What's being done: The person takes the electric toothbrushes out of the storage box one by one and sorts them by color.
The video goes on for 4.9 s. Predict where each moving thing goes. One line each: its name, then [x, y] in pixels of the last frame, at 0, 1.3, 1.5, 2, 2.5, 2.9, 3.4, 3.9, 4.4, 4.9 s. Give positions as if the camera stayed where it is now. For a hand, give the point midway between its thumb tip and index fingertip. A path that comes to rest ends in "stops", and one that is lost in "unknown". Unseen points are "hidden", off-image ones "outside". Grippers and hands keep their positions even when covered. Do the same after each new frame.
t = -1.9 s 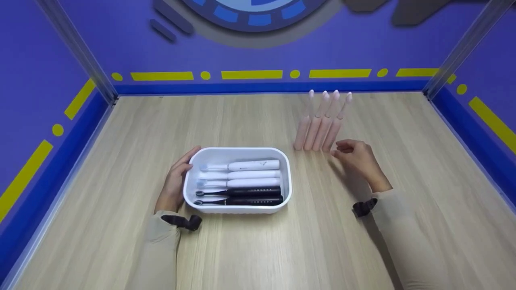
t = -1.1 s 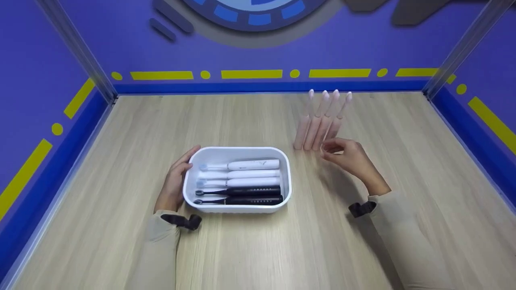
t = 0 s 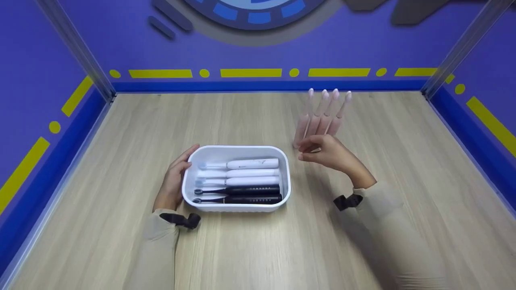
right hand: [301, 156] [273, 155] [268, 156] [258, 160] [253, 161] [252, 164] [256, 170] stops

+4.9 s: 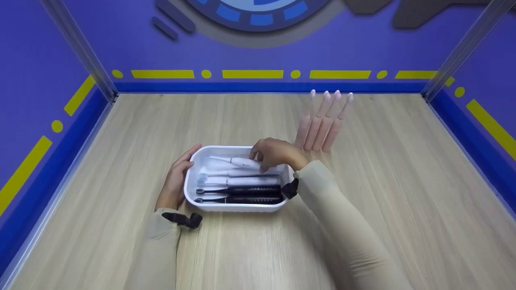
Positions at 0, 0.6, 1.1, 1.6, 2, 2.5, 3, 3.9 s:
white electric toothbrush with dark logo: [244, 163] [245, 154] [250, 146] [263, 134] [281, 127] [303, 126] [308, 132] [309, 139]
right hand: [260, 170] [260, 165] [263, 159] [272, 149] [286, 143] [304, 141] [308, 145] [308, 150]

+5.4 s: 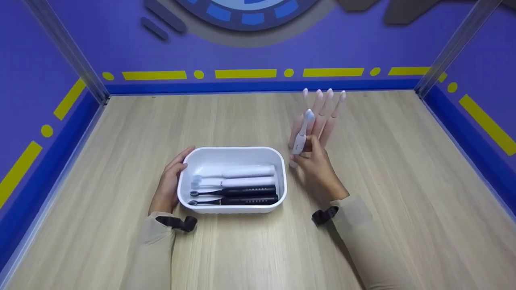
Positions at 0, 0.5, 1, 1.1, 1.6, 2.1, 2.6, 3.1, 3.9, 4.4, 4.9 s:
right hand: [300, 153] [298, 150] [310, 144] [312, 144] [312, 155] [299, 161] [273, 158] [255, 158] [241, 172] [243, 172] [245, 173]

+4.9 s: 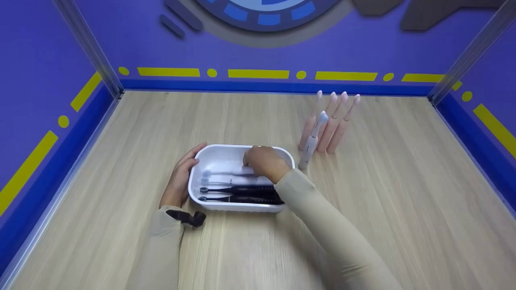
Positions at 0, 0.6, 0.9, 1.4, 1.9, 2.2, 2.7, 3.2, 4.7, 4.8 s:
plain white electric toothbrush: [246, 172] [246, 172] [245, 172] [242, 167] [243, 161] [245, 156] [255, 153] [281, 148] [334, 140] [335, 140]
right hand: [255, 172] [254, 172] [253, 172] [250, 171] [252, 167] [255, 164] [263, 163] [284, 158] [332, 149] [332, 150]

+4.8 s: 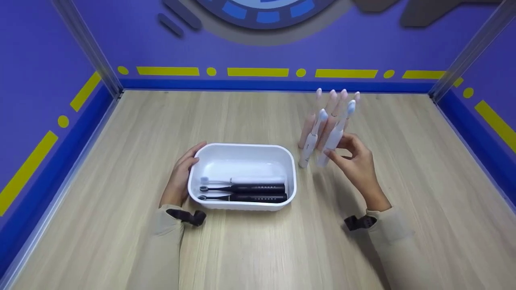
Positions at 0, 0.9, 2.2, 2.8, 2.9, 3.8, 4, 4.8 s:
right hand: [332, 148] [328, 154] [333, 144] [338, 141] [337, 142] [299, 155] [292, 155] [266, 170]

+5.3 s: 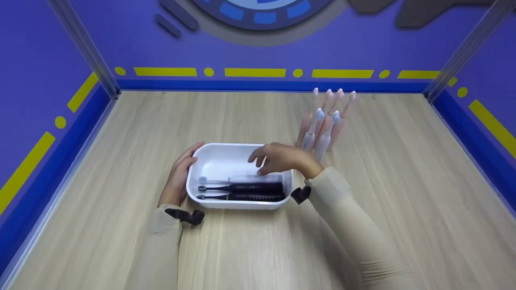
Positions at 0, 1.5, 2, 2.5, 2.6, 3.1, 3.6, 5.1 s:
white electric toothbrush with metallic ring: [243, 179] [243, 179] [242, 179] [242, 179] [242, 179] [243, 180] [242, 177] [248, 166]
right hand: [258, 172] [250, 182] [251, 183] [251, 183] [251, 183] [253, 183] [252, 182] [259, 173]

